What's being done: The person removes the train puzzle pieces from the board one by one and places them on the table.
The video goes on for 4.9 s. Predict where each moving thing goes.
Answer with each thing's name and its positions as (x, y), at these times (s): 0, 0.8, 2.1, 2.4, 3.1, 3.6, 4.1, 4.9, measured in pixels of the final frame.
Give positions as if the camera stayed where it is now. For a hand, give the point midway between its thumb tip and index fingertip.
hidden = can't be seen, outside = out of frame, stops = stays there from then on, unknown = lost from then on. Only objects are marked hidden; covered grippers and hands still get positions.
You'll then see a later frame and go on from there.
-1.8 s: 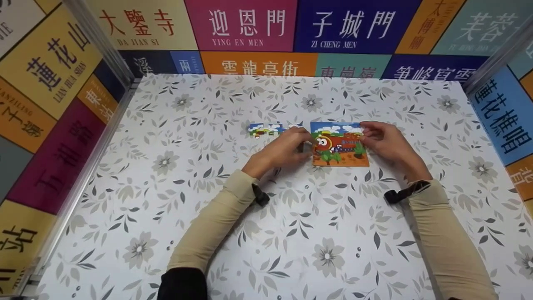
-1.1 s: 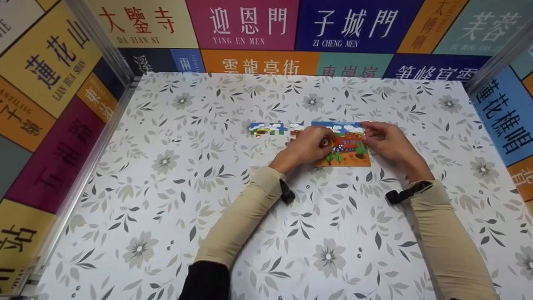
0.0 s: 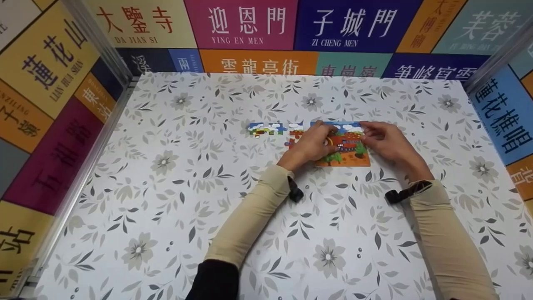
red train-body puzzle piece: (342, 144) (341, 144) (308, 122) (297, 121) (281, 129) (277, 140) stops
left hand: (343, 135) (344, 136) (318, 117) (306, 117) (285, 125) (281, 137) (279, 141) (286, 136)

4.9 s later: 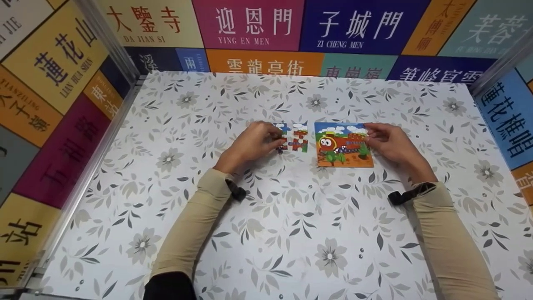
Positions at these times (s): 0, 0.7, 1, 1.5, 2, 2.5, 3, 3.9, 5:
left hand: (290, 136) (333, 141) (345, 138) (346, 145) (340, 142) (339, 139) (341, 142) (339, 137) (335, 142)

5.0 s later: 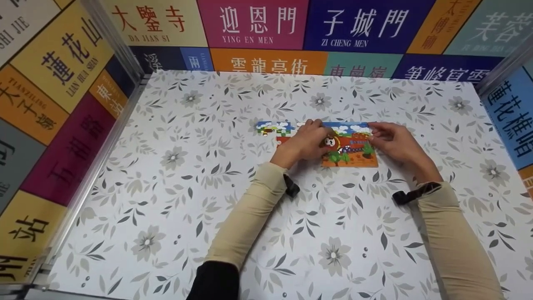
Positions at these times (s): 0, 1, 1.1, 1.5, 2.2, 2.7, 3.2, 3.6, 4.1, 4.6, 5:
train-face puzzle piece: (331, 142) (332, 146) (332, 146) (332, 138) (291, 126) (276, 130) (268, 136) (266, 139) stops
left hand: (339, 141) (342, 144) (342, 145) (340, 133) (300, 123) (282, 127) (274, 135) (270, 141) (270, 141) (271, 137) (283, 138)

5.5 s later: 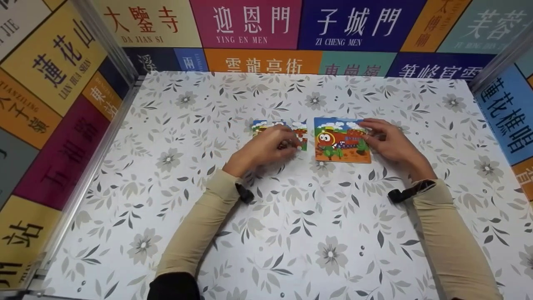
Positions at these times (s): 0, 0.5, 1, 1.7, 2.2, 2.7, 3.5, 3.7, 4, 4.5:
left hand: (303, 144) (333, 155) (356, 158) (364, 154) (364, 152) (365, 149) stops

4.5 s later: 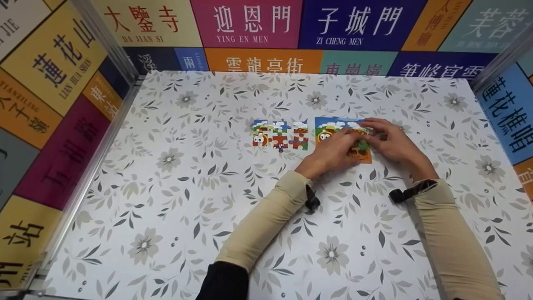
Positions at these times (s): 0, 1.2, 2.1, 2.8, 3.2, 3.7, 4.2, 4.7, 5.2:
orange cactus corner puzzle piece: (361, 150) (345, 142) (305, 135) (299, 154) (300, 158) (301, 157) hidden hidden hidden
left hand: (366, 145) (349, 136) (319, 131) (307, 149) (305, 156) (307, 153) (332, 151) (347, 148) (350, 148)

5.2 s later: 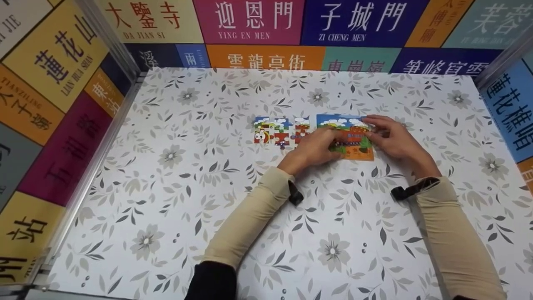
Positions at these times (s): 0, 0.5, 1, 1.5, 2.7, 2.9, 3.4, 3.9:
orange and green edge puzzle piece: (346, 152) (346, 152) (345, 151) (345, 151) (345, 150) (342, 148) (332, 139) (321, 141)
left hand: (352, 145) (350, 144) (351, 146) (352, 145) (346, 148) (349, 144) (340, 133) (330, 136)

